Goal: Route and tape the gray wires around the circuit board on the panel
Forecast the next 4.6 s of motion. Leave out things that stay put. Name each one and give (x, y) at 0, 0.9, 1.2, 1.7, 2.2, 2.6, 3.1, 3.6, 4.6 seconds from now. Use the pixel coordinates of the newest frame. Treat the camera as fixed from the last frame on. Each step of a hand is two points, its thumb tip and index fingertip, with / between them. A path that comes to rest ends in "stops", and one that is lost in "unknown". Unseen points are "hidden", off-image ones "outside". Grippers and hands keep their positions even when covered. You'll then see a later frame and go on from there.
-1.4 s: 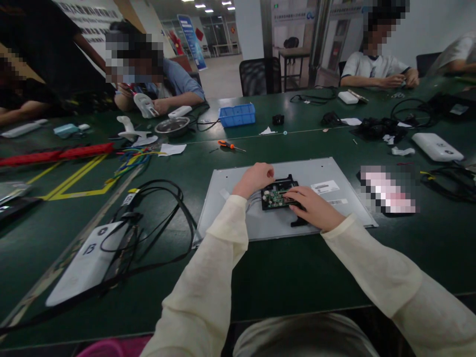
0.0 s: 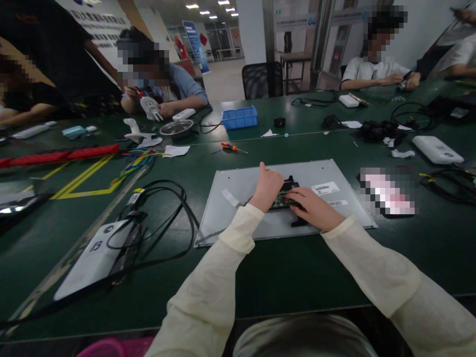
short white tape piece: hidden hidden (315, 192) (315, 194) (306, 193) (301, 197) (300, 197) (299, 199) (303, 201)
left hand: (278, 181)/(277, 185) (276, 178)/(276, 182) (267, 174)/(270, 176) (270, 169)/(268, 175) (289, 206)/(294, 195) (299, 211)/(301, 198) (298, 212)/(302, 202) (287, 204)/(291, 190) (227, 197)/(231, 192)
right hand: (292, 208)/(283, 198) (297, 201)/(288, 191) (318, 190)/(312, 184) (316, 195)/(313, 192) (310, 192)/(307, 193) (303, 196)/(300, 197) (304, 199)/(301, 197) (303, 197)/(299, 197) (276, 235)/(269, 233)

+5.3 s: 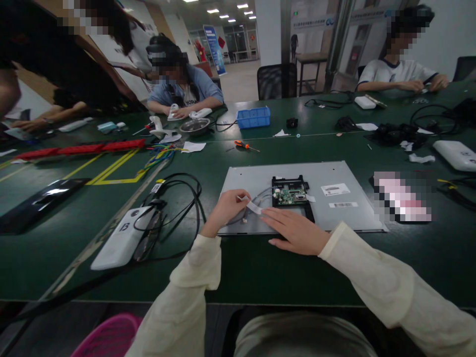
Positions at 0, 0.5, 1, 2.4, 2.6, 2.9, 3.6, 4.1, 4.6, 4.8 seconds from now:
short white tape piece: (311, 198) (311, 198) (311, 198) (311, 198) (311, 198) (310, 196) (324, 188) (320, 186) hidden hidden
small white tape piece: hidden hidden hidden hidden hidden hidden hidden (278, 175) (282, 166) (285, 169)
left hand: (249, 200)/(251, 201) (249, 199)/(251, 198) (258, 205)/(257, 204) (261, 208)/(251, 194) (258, 196)/(253, 187) (269, 177)/(269, 174) (280, 176)/(280, 173) (278, 176)/(281, 176) (280, 169)/(282, 169) (286, 169)/(287, 171)
right hand: (271, 243)/(260, 221) (268, 245)/(257, 220) (268, 243)/(260, 223) (317, 189)/(310, 185) (318, 193)/(314, 189) (312, 200)/(309, 196) (328, 189)/(327, 186) (322, 190)/(316, 186) stops

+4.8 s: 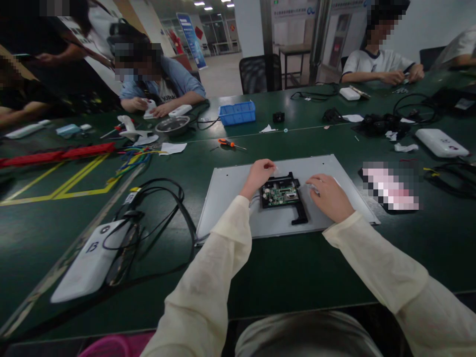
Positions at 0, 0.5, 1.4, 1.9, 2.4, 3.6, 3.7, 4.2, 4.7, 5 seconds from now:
short white tape piece: hidden hidden (314, 188) (314, 187) (315, 188) (317, 189) (316, 188) (312, 186) (303, 193) (302, 192)
small white tape piece: (274, 168) (279, 174) (283, 175) stops
left hand: (275, 168)/(276, 170) (279, 174)/(281, 173) (280, 175)/(277, 180) (285, 177)/(281, 179) (280, 170)/(280, 174) (245, 211)/(251, 208) (240, 207)/(247, 205) (240, 205)/(239, 199) (294, 199)/(299, 190) (294, 201)/(298, 189)
right hand: (313, 190)/(305, 184) (311, 191)/(304, 186) (318, 189)/(317, 186) (319, 188)/(318, 183) (321, 189)/(322, 184) (320, 187)/(316, 187) (321, 186)/(317, 186) (317, 184)/(311, 184) (305, 189)/(305, 191) (304, 190)/(304, 192)

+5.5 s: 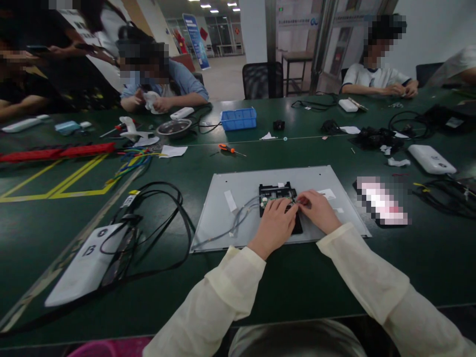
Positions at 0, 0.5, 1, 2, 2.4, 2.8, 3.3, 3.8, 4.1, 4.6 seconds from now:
long white tape strip: (231, 200) (231, 200) (231, 200) (226, 205) (234, 201) (242, 219) (246, 221) (248, 222) stops
left hand: (294, 216)/(299, 209) (294, 216)/(299, 209) (291, 212)/(295, 200) (226, 196)/(231, 195) (222, 192)/(220, 189) (238, 204)/(237, 203) (246, 206)/(247, 202) (250, 223)/(248, 219) (250, 225)/(248, 219) (249, 218)/(245, 219)
right hand: (300, 204)/(297, 204) (299, 206)/(296, 207) (301, 201)/(299, 203) (296, 206)/(291, 206) (294, 209)/(287, 205) (263, 258)/(251, 232) (258, 265)/(250, 237) (261, 267)/(251, 237) stops

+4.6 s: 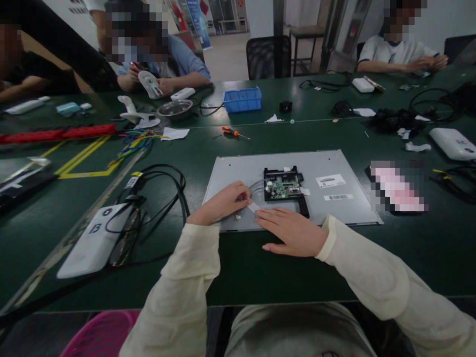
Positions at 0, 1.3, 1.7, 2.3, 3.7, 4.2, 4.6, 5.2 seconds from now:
long white tape strip: (253, 207) hidden hidden hidden (232, 181) stops
short white tape piece: (305, 191) (306, 190) (312, 188) (321, 182) (322, 181) (322, 181) (322, 181) hidden
small white tape piece: (287, 169) (287, 169) (287, 169) (287, 169) (282, 155) stops
left hand: (251, 201)/(248, 202) (259, 207)/(258, 206) (247, 195)/(249, 196) (249, 187)/(250, 182) (276, 159)/(279, 154) (279, 190)/(277, 169) (280, 195)/(276, 171) (280, 196)/(275, 170)
right hand: (264, 251)/(254, 223) (307, 193)/(303, 188) (316, 186)/(315, 187) (321, 178)/(318, 169) (286, 207)/(278, 193) (287, 208)/(279, 193) (289, 202)/(282, 187) (300, 188)/(295, 169)

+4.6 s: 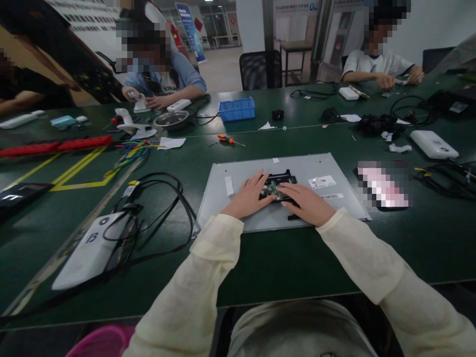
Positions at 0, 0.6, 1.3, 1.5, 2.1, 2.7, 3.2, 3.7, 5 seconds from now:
small white tape piece: (276, 160) (276, 160) (276, 160) (276, 160) (274, 163) (270, 166) (272, 169) (274, 171) hidden
right hand: (284, 203)/(277, 189) (294, 190)/(288, 173) (288, 179)/(283, 169) (282, 166)/(277, 160) (277, 163)/(276, 162) (271, 168)/(272, 170) (267, 174)/(270, 178) (276, 170)/(272, 169) (306, 181)/(303, 182)

